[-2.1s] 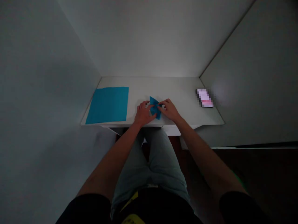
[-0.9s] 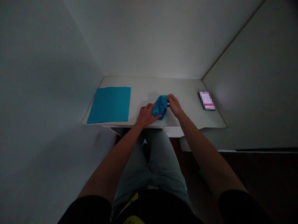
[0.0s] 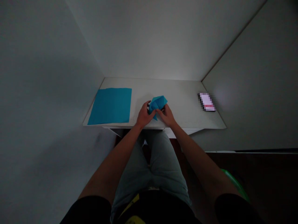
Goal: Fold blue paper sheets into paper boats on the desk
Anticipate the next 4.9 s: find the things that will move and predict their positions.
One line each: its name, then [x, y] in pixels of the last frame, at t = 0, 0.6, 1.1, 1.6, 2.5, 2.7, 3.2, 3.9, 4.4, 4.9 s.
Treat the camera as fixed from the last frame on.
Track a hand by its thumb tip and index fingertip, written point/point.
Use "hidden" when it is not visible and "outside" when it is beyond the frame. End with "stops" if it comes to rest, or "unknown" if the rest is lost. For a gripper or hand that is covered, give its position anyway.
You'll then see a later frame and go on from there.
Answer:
blue paper sheet: [158, 105] [162, 104] [161, 109] [162, 110] [159, 111] [159, 111] [156, 107] [152, 108] [153, 111] [153, 112]
left hand: [155, 109]/[150, 101] [150, 107]/[149, 105] [153, 110]/[153, 105] [156, 111]/[155, 111] [154, 101]/[154, 103] [144, 95]/[145, 99] [145, 99]/[141, 100] [136, 102]/[130, 95] [150, 115]/[148, 107] [153, 119]/[150, 109]
right hand: [156, 109]/[159, 107] [165, 107]/[164, 112] [167, 108]/[169, 105] [168, 107]/[170, 105] [163, 111]/[164, 111] [165, 108]/[164, 106] [169, 105]/[168, 104] [171, 104]/[174, 103] [171, 105]/[176, 100] [159, 112]/[160, 106]

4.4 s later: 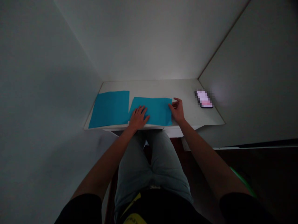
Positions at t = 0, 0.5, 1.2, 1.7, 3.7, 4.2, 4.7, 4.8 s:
blue paper sheet: [151, 111] [151, 113] [151, 113] [151, 113] [155, 113] [156, 114] stops
left hand: [148, 116]/[146, 108] [152, 119]/[148, 110] [147, 108]/[139, 99] [141, 105]/[137, 102] unknown
right hand: [168, 105]/[173, 99] [157, 112]/[158, 106] [158, 115]/[159, 105] [158, 116]/[160, 104] [167, 106]/[168, 104] [169, 108]/[170, 105] stops

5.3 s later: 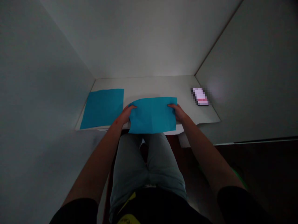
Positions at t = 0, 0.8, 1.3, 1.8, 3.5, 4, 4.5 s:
right hand: [167, 105]/[165, 103] [168, 105]/[160, 104] [168, 106]/[160, 106] [169, 105]/[161, 106] [167, 105]/[159, 106] [167, 103]/[164, 103] [170, 105]/[172, 95]

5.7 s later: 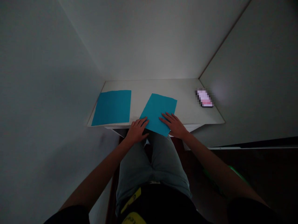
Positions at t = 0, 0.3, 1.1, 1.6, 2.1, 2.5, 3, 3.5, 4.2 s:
blue paper sheet: [158, 113] [157, 113] [153, 111] [153, 109] [155, 110] [155, 115] stops
left hand: [148, 133]/[149, 120] [141, 126]/[143, 124] [153, 118]/[153, 111] [150, 113]/[148, 107] [151, 109]/[147, 102] [151, 114]/[148, 106] [150, 113]/[148, 105] [152, 124]/[150, 112] [155, 118]/[154, 115]
right hand: [165, 130]/[159, 119] [165, 125]/[162, 123] [158, 118]/[155, 110] [158, 110]/[159, 103] [160, 119]/[159, 110] [162, 125]/[160, 118] [156, 116]/[155, 113] [156, 119]/[156, 110] [158, 120]/[158, 112]

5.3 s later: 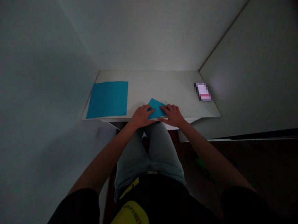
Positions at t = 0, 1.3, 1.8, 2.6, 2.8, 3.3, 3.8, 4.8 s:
left hand: [155, 120]/[154, 110] [150, 114]/[155, 111] [143, 120]/[148, 113] [144, 107]/[144, 101] [145, 111]/[147, 108] [145, 116]/[147, 113] [144, 110]/[143, 102] [145, 112]/[145, 108]
right hand: [158, 118]/[160, 107] [162, 110]/[159, 106] [164, 119]/[163, 110] [164, 105]/[164, 100] [165, 107]/[162, 106] [168, 112]/[163, 110] [169, 119]/[165, 111] [167, 110]/[167, 102]

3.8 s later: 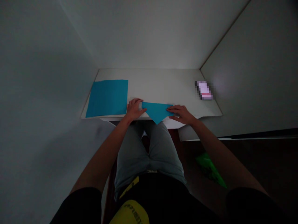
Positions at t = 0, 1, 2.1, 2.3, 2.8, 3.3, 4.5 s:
blue paper sheet: [157, 111] [158, 112] [158, 114] [158, 114] [158, 108] [156, 102] [158, 98]
left hand: [144, 109]/[143, 101] [145, 111]/[144, 107] [145, 110]/[147, 108] [144, 112]/[149, 110] [145, 111]/[145, 110] [147, 109]/[147, 108] [148, 105]/[151, 102]
right hand: [169, 117]/[165, 110] [167, 109]/[167, 101] [171, 110]/[167, 109] [170, 116]/[166, 111] [169, 112]/[169, 112] [167, 106]/[167, 105] [164, 100]/[173, 94]

